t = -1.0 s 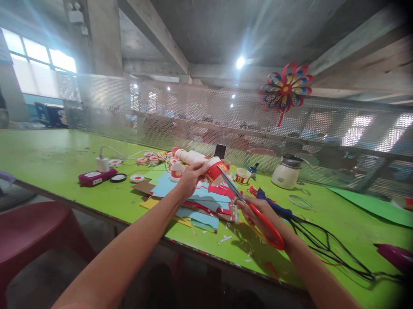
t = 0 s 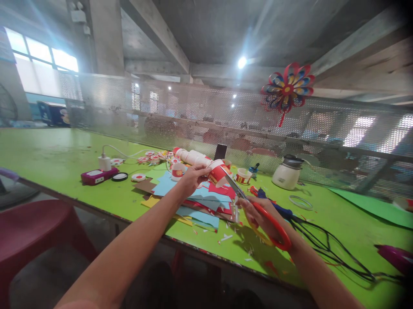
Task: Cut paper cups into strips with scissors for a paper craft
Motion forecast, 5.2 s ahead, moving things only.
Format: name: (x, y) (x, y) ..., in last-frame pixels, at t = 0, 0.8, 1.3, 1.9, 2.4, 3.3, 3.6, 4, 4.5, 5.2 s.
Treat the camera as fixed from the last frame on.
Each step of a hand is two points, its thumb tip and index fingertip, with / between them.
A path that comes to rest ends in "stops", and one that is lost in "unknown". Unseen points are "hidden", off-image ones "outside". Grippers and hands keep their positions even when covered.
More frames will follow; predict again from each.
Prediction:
red and white paper cup: (219, 172) (219, 173) (214, 169) (215, 174) (215, 175) (216, 175) (216, 175) (216, 174) (212, 174) (207, 177)
right hand: (241, 200)/(243, 214) (244, 199)/(239, 211) (247, 199)/(238, 211) (236, 206)/(236, 214) (236, 205)/(235, 212) (235, 206)/(239, 218) (235, 205)/(240, 218) (233, 207)/(238, 218) (236, 207)/(237, 217) (248, 209)/(251, 230)

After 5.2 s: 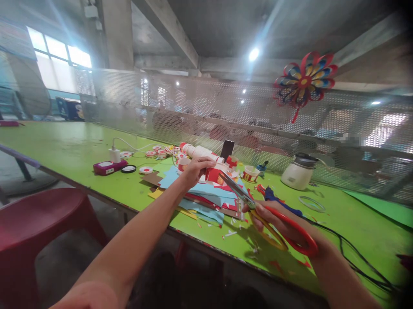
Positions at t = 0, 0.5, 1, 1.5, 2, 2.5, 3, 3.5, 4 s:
scissors with red and yellow handles: (259, 212) (257, 216) (257, 216) (256, 216) (255, 215) (254, 213) (254, 210) (264, 199) (261, 199)
red and white paper cup: (214, 173) (210, 178) (210, 180) (212, 181) (212, 180) (212, 179) (215, 177) (216, 166) (215, 174)
small red piece of cup paper: hidden hidden hidden hidden hidden hidden (213, 186) (208, 208) (208, 208)
left hand: (216, 165)/(214, 166) (217, 169)/(216, 172) (219, 172)/(216, 176) (220, 174)/(217, 178) (220, 174)/(213, 179) (221, 175)/(214, 180) (222, 171)/(213, 176) (217, 165)/(218, 166) (209, 177)/(220, 170)
right hand: (255, 206)/(258, 228) (258, 208)/(240, 218) (255, 208)/(239, 218) (252, 210)/(239, 218) (250, 212)/(242, 222) (247, 212)/(243, 223) (245, 211)/(253, 224) (252, 191)/(257, 203) (248, 191)/(250, 197)

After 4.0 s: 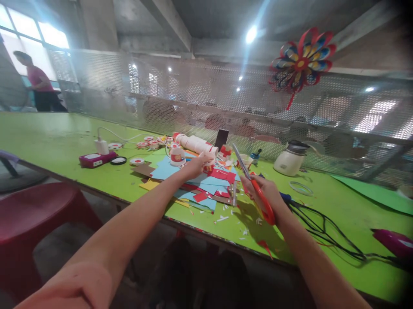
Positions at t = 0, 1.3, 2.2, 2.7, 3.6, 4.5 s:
scissors with red and yellow handles: (252, 185) (249, 187) (253, 182) (260, 181) (258, 185) (248, 179)
small red piece of cup paper: (201, 197) (206, 192) (235, 180) (240, 181) (231, 169) (225, 149)
left hand: (202, 167)/(212, 159) (207, 193)/(203, 194) (238, 188)/(240, 185) (240, 184)/(240, 177) (231, 168)/(223, 173) (226, 150)/(220, 156)
right hand: (239, 178)/(241, 183) (237, 179)/(240, 185) (242, 179)/(242, 173) (245, 178)/(248, 170) (252, 174)/(249, 173) (237, 170)/(240, 181)

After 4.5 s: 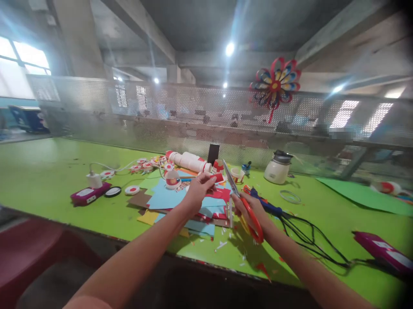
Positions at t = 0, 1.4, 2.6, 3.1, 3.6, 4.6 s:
scissors with red and yellow handles: (242, 203) (245, 212) (240, 216) (227, 226) stops
small red piece of cup paper: (217, 178) (199, 173) (201, 177) (211, 184) (217, 190) (224, 197)
left hand: (218, 178)/(214, 183) (198, 171)/(199, 171) (201, 170)/(199, 173) (212, 180)/(212, 182) (218, 187)/(217, 189) (229, 200)/(228, 200)
right hand: (230, 198)/(235, 207) (240, 213)/(241, 205) (241, 221)/(237, 209) (235, 204)/(236, 204) (231, 206)/(230, 204) (230, 199)/(225, 201)

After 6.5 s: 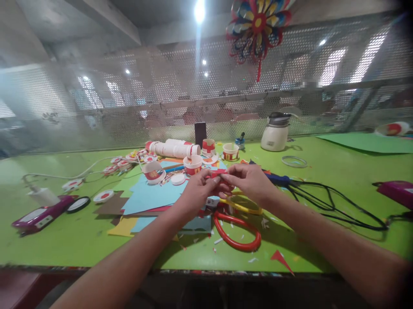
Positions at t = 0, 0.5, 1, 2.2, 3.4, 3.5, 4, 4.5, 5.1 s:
small red piece of cup paper: (219, 176) (223, 178) (220, 177) (218, 178) (219, 179) (220, 179) (220, 180) (220, 179) (227, 171)
left hand: (226, 178)/(219, 181) (227, 178)/(220, 181) (225, 178)/(223, 183) (225, 179)/(216, 184) (223, 176)/(219, 184) (225, 178)/(218, 184) (225, 179)/(218, 185) (223, 180)/(216, 185) (210, 173)/(206, 178)
right hand: (221, 178)/(227, 183) (222, 173)/(228, 184) (220, 178)/(227, 185) (219, 179)/(227, 187) (219, 179)/(228, 188) (219, 179)/(228, 188) (219, 180)/(227, 187) (220, 177)/(228, 186) (227, 165)/(233, 175)

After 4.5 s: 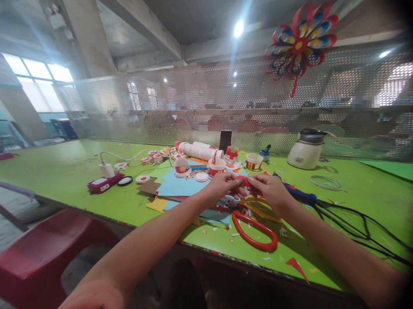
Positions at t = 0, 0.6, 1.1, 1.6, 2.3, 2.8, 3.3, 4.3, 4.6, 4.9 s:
small red piece of cup paper: (244, 180) (250, 175) (251, 173) (252, 177) (249, 178) stops
left hand: (247, 181)/(239, 185) (234, 174)/(230, 178) (214, 170)/(209, 173) (191, 179)/(189, 186) (190, 184)/(187, 184) (190, 185)/(187, 185) (190, 185)/(188, 184) (187, 181)/(186, 184) unknown
right hand: (245, 178)/(250, 189) (252, 169)/(255, 181) (255, 170)/(257, 177) (256, 173)/(256, 181) (252, 174)/(254, 175) (253, 174)/(253, 173) (252, 174)/(253, 173) (252, 173)/(256, 180) (253, 173)/(254, 175) (252, 172)/(251, 170)

